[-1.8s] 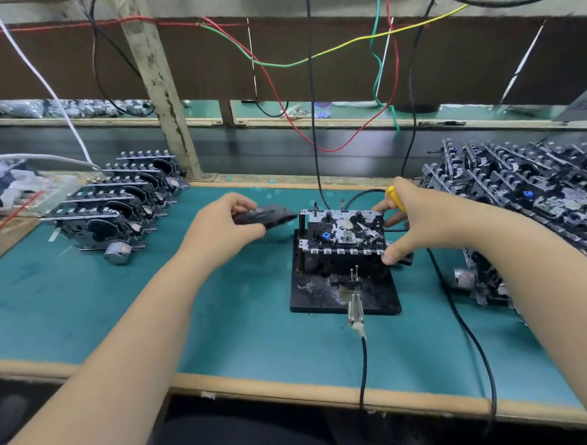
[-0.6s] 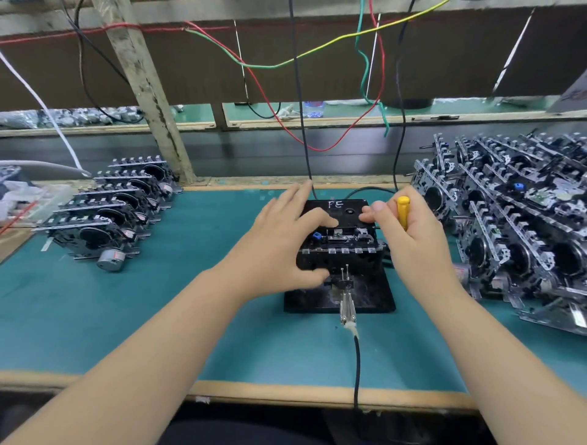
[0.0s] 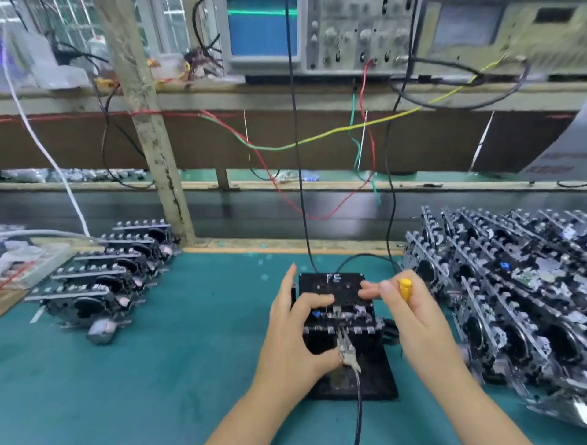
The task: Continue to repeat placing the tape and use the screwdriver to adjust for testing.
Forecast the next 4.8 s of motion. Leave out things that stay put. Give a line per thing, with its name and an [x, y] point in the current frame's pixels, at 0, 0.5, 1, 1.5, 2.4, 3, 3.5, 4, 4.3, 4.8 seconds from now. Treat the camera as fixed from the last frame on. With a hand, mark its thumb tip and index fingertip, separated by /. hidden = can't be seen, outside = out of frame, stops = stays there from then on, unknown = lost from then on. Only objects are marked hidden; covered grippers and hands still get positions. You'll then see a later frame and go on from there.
yellow-handled screwdriver: [405, 292] [422, 306] [386, 300] [392, 319] [433, 283] [368, 247] [358, 251] [359, 252] [357, 250] [340, 248]
left hand: [349, 359]/[339, 310] [354, 340]/[337, 288] [351, 341]/[336, 293] [345, 345]/[334, 294] [346, 348]/[335, 299] [345, 343]/[337, 293] [342, 345]/[336, 294] [341, 341]/[337, 294] [344, 344]/[337, 295] [344, 346]/[338, 293]
right hand: [384, 282]/[377, 296] [403, 320]/[404, 323] [374, 299]/[349, 286] [370, 322]/[367, 317] [412, 277]/[408, 276] [349, 254]/[357, 246] [342, 257]/[351, 258] [340, 257]/[351, 258] [337, 257]/[352, 258] [338, 237]/[327, 220]

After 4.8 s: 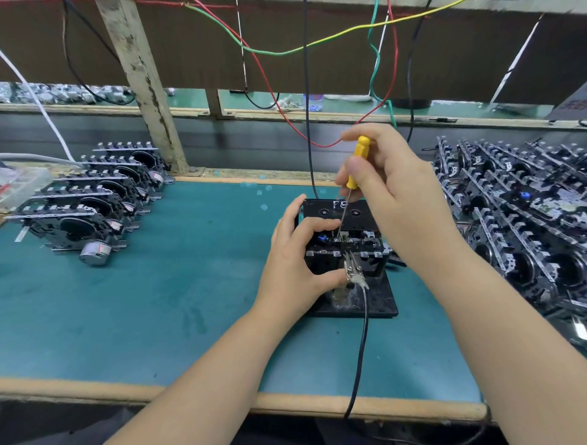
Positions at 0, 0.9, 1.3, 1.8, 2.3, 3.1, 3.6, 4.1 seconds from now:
left hand: [351, 276]/[347, 223] [355, 278]/[343, 228] [349, 274]/[343, 227] [351, 272]/[343, 225] [349, 274]/[349, 223] [348, 277]/[346, 227] [356, 270]/[344, 223] [357, 243]/[337, 202]
right hand: [354, 159]/[342, 138] [346, 161]/[338, 151] [342, 187]/[336, 147] [332, 177]/[329, 138] [340, 174]/[344, 150] [342, 168]/[340, 138] [331, 175]/[329, 142] [341, 176]/[343, 146]

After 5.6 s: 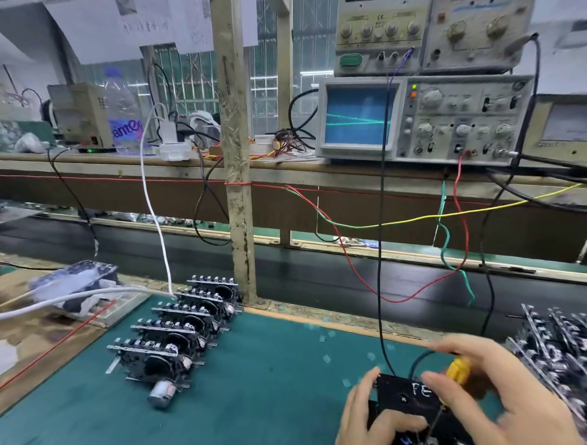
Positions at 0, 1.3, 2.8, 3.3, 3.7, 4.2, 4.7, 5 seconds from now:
yellow-handled screwdriver: [454, 379] [442, 381] hidden hidden hidden outside outside outside
left hand: [406, 406]/[374, 352] [445, 443]/[390, 361] unknown
right hand: [425, 359]/[430, 358] [442, 383]/[414, 338] unknown

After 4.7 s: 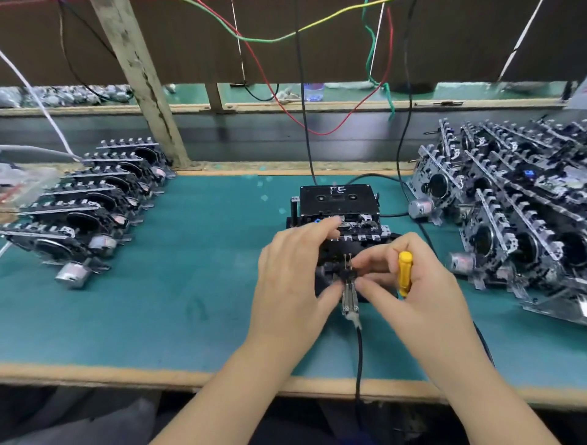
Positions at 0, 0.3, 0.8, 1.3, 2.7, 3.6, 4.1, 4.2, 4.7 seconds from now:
yellow-handled screwdriver: [405, 273] [398, 249] [388, 232] [393, 231] [364, 144] [360, 155] [368, 155] stops
metal test probe with black cable: [349, 295] [351, 271] [350, 255] [350, 255] [347, 246] [350, 257] stops
left hand: [339, 282]/[336, 218] [339, 260]/[333, 219] [345, 258]/[341, 211] [344, 259]/[340, 211] [348, 234]/[339, 203] [345, 256]/[339, 209] [345, 260]/[344, 210] stops
right hand: [359, 281]/[392, 280] [356, 251]/[374, 249] [367, 238]/[369, 230] [376, 238]/[383, 231] [335, 164]/[338, 126] [342, 166]/[346, 138] [349, 167]/[361, 138] [346, 170]/[357, 144] [348, 166]/[356, 142]

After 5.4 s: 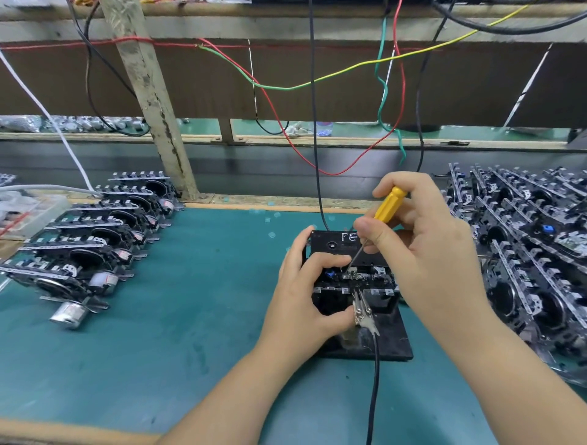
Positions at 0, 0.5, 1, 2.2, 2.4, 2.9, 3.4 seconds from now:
yellow-handled screwdriver: [382, 214] [373, 210] [368, 203] [371, 208] [373, 208] [364, 205] [362, 203]
right hand: [362, 218]/[377, 200] [350, 220]/[358, 183] [357, 207]/[354, 189] [355, 212]/[360, 198] [360, 211]/[364, 198] [349, 204]/[348, 192] [343, 202]/[343, 190]

